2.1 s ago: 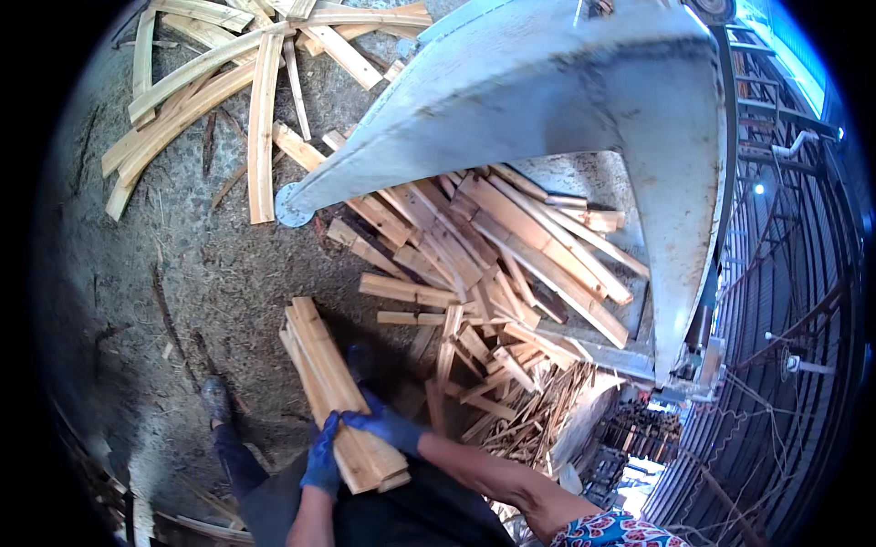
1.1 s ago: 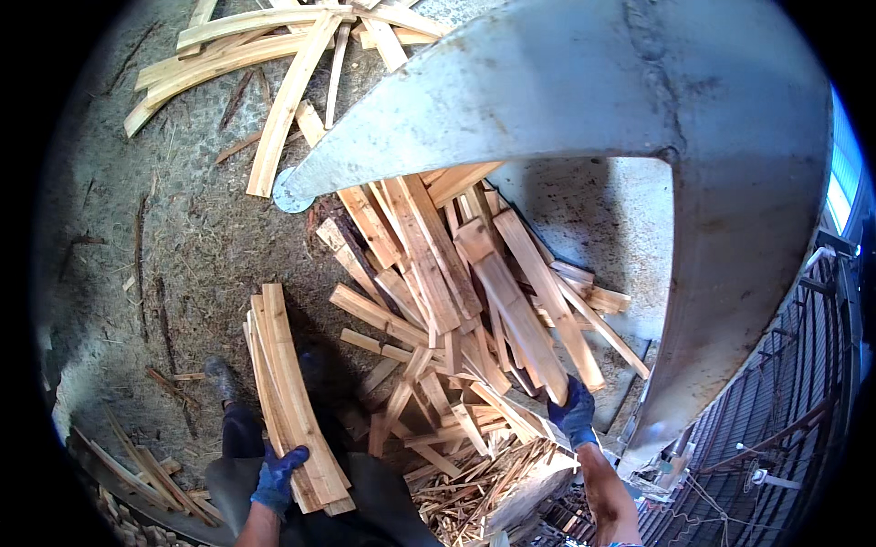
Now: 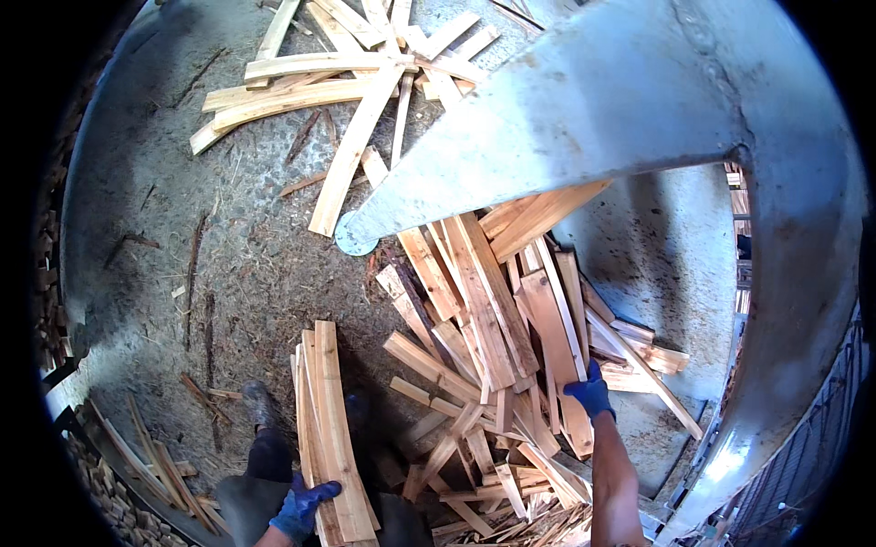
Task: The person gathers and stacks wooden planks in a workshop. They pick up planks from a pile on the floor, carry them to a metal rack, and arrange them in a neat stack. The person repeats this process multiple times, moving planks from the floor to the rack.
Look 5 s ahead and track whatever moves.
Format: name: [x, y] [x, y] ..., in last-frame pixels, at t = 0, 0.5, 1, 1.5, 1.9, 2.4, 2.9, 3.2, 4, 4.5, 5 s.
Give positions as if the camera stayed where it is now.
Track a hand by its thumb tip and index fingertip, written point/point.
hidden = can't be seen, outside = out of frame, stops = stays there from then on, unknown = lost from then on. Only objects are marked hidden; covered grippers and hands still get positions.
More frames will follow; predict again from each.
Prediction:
long pale wooden plank: [561, 308] [557, 311] [492, 447] [351, 443] [354, 434] [358, 439] [354, 442] stops
flat wooden plank: hidden hidden hidden hidden [575, 316] [571, 340] [567, 343] [573, 342] [353, 447] [395, 371] [395, 371]
reddish wooden plank: [554, 356] [554, 356] [554, 356] [554, 356] [554, 356] [554, 356] [537, 336] [543, 332] [336, 436] [371, 365] [371, 365]
short wooden plank: hidden hidden hidden hidden hidden hidden hidden hidden hidden [570, 333] [564, 355]
left hand: [336, 489]/[319, 464] [329, 488]/[316, 464] [334, 490]/[322, 467] [331, 477]/[318, 456] [339, 477]/[321, 455] [340, 474]/[323, 455] [337, 476]/[323, 456] [335, 477]/[323, 458] [331, 474]/[312, 450] [334, 467]/[318, 446] [336, 463]/[319, 445]
right hand: [564, 387]/[583, 356] [556, 392]/[584, 363] [510, 543]/[512, 522] [379, 495]/[377, 446] [561, 390]/[589, 350] [565, 388]/[581, 363] [551, 405]/[581, 385] [555, 396]/[585, 378] [349, 483]/[362, 428] [564, 363]/[576, 359] [572, 408]/[600, 379]

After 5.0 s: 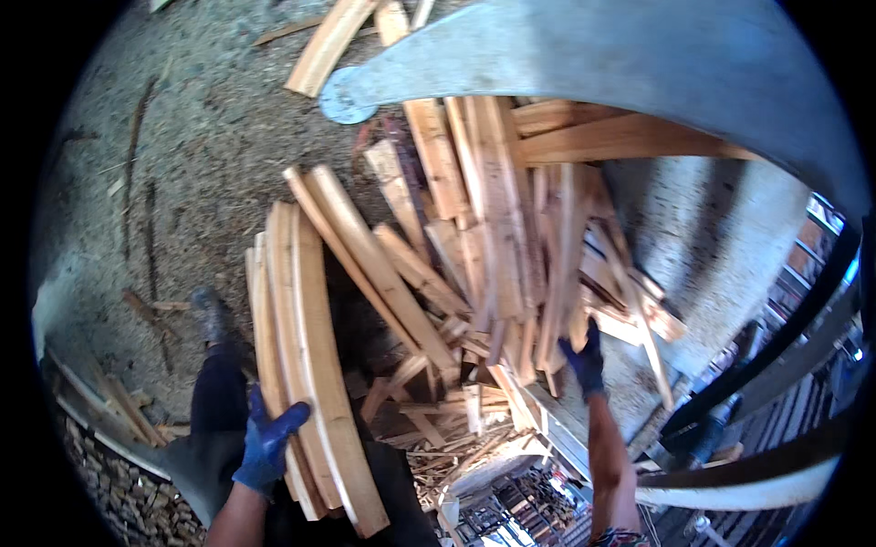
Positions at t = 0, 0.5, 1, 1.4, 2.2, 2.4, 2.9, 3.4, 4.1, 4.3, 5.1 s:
bundle of wooden planks: [301, 369] [299, 367] [292, 349] [290, 348] [293, 351] [289, 353] [200, 349] hidden hidden hidden hidden
long pale wooden plank: [322, 376] [327, 371] [320, 356] [319, 356] hidden hidden hidden hidden hidden hidden hidden
flat wooden plank: [383, 273] [383, 273] [383, 273] [352, 265] [306, 346] [303, 348] hidden hidden hidden hidden hidden
reddish wooden plank: [350, 263] [350, 263] [350, 263] [326, 259] hidden hidden hidden hidden hidden hidden hidden
short wooden plank: [561, 280] [498, 338] [368, 283] [349, 296] [301, 337] [299, 336] hidden hidden hidden hidden hidden
left hand: [307, 410]/[282, 378] [309, 413]/[282, 382] [307, 412]/[277, 381] [308, 420]/[274, 386] [291, 391]/[274, 372] [290, 390]/[275, 370] [251, 485]/[227, 414] unknown
right hand: [560, 341]/[593, 317] [466, 422]/[479, 401] [383, 329]/[392, 293] [362, 334]/[374, 286] [314, 410]/[342, 351] [302, 406]/[336, 351] [322, 483]/[311, 454] unknown

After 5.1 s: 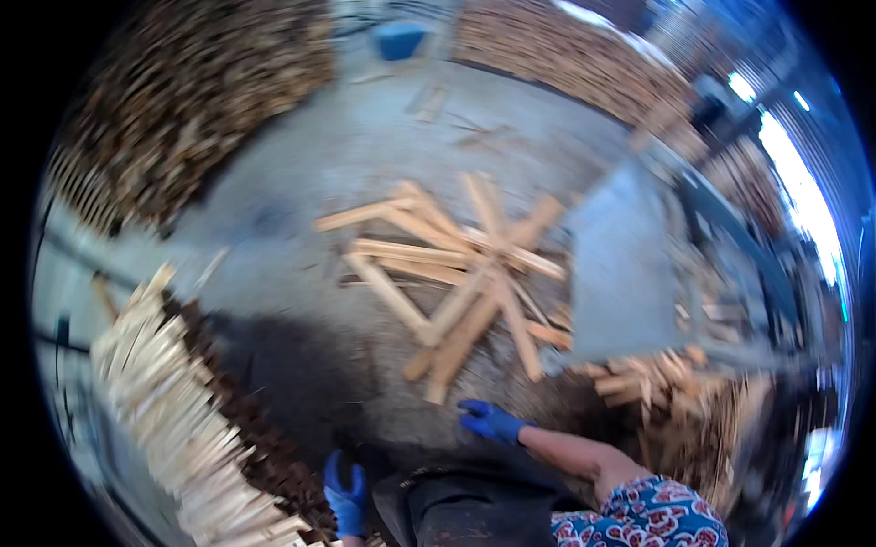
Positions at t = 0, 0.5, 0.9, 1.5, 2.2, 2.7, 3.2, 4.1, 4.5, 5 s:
thin wooden strip: hidden [713, 319] [713, 319] [714, 317] [687, 351] [737, 439] hidden hidden hidden hidden
long narrow wooden slat: hidden hidden hidden [644, 310] [644, 310] [644, 310] [667, 322] [665, 399] hidden hidden
left hand: [358, 468]/[339, 453] [524, 486]/[518, 465] [546, 527]/[538, 520] [617, 486]/[606, 485] [654, 452]/[642, 452] [616, 415]/[603, 411] [639, 310]/[624, 304] [695, 433]/[704, 414] [656, 446]/[652, 437] [648, 400]/[637, 397]
right hand: [463, 418]/[461, 409] [604, 531]/[606, 527] [650, 462]/[647, 460] [714, 321]/[711, 319] [695, 394]/[688, 390] [716, 464]/[718, 456] [682, 409]/[679, 402] [674, 401]/[664, 391] [685, 367]/[684, 348] [683, 332]/[684, 314]

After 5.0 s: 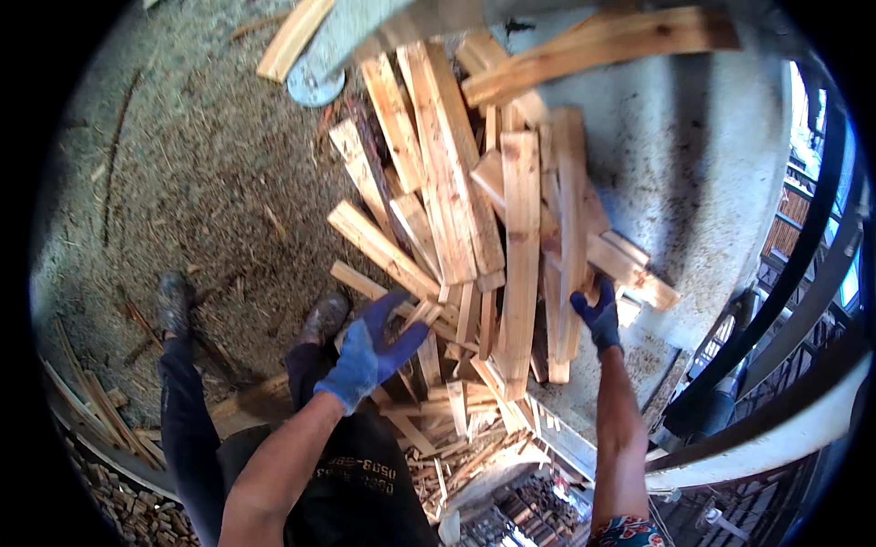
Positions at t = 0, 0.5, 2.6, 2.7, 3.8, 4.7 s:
bundle of wooden planks: [449, 171] [449, 171] [449, 171] [449, 171] [452, 241] [383, 278]
left hand: [422, 335]/[407, 304] [430, 353]/[420, 326] [387, 298]/[383, 276] [404, 294]/[400, 273] [418, 274]/[411, 269] [356, 326]/[349, 301]
right hand: [574, 298]/[597, 276] [525, 330]/[553, 299] [599, 292]/[598, 284] [598, 291]/[599, 284] [546, 293]/[536, 287] [502, 273]/[509, 262]

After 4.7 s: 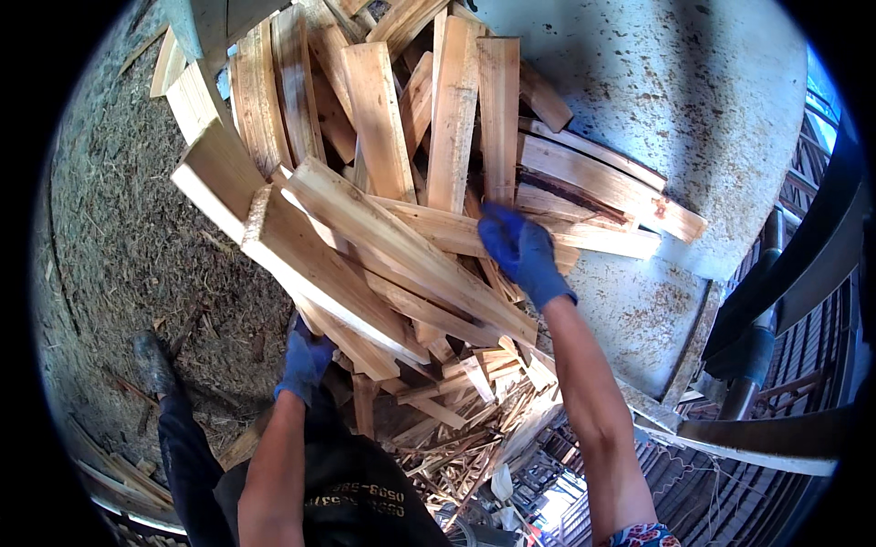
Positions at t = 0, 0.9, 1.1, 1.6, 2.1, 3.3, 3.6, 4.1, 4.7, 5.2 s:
bundle of wooden planks: [349, 267] [308, 290] [295, 274] [296, 259] [289, 247] [264, 260] [258, 255] [281, 262] [310, 491] [220, 423]
thin brown wood scrap: hidden [475, 260] [526, 448] hidden hidden hidden hidden hidden hidden hidden
left hand: [335, 330]/[321, 303] [276, 337]/[278, 327] [264, 323]/[274, 315] [295, 366]/[290, 329] [265, 314]/[266, 294] [281, 359]/[278, 343] [212, 295]/[230, 288] [268, 302]/[268, 290] [339, 528]/[335, 510] [253, 451]/[247, 425]
right hand: [484, 229]/[490, 213] [483, 349]/[494, 334] [536, 432]/[548, 411] [413, 300]/[409, 277] [378, 276]/[367, 275] [352, 303]/[352, 294] [351, 275]/[349, 267] [372, 285]/[361, 279] [421, 480]/[407, 468] [281, 412]/[293, 380]

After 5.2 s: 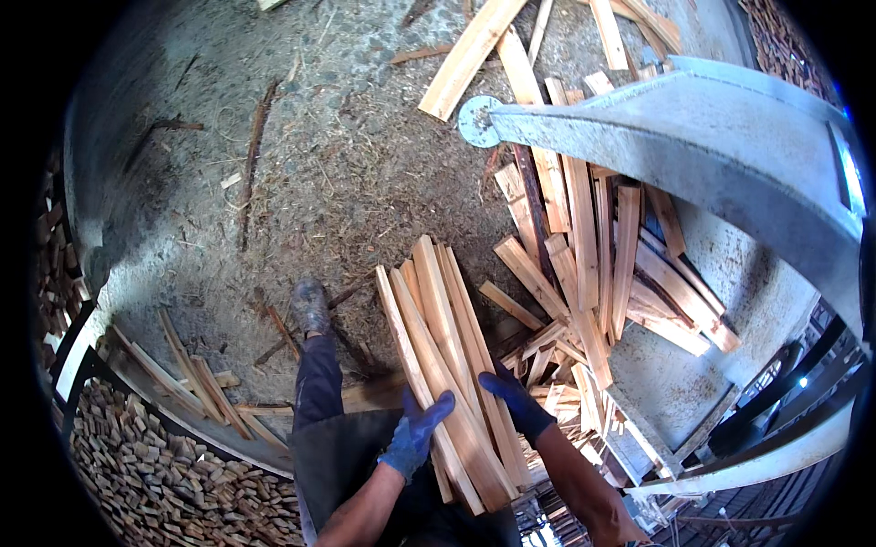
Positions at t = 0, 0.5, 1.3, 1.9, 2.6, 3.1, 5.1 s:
bundle of wooden planks: [449, 376] [442, 385] [245, 310] hidden hidden hidden hidden
narrow tan wooden plank: [372, 394] [372, 394] hidden hidden hidden hidden [299, 292]
left hand: [451, 401]/[432, 382] [425, 401]/[419, 391] [339, 498]/[342, 485] unknown
right hand: [484, 380]/[479, 362] [465, 380]/[457, 370] [408, 471]/[385, 414] unknown

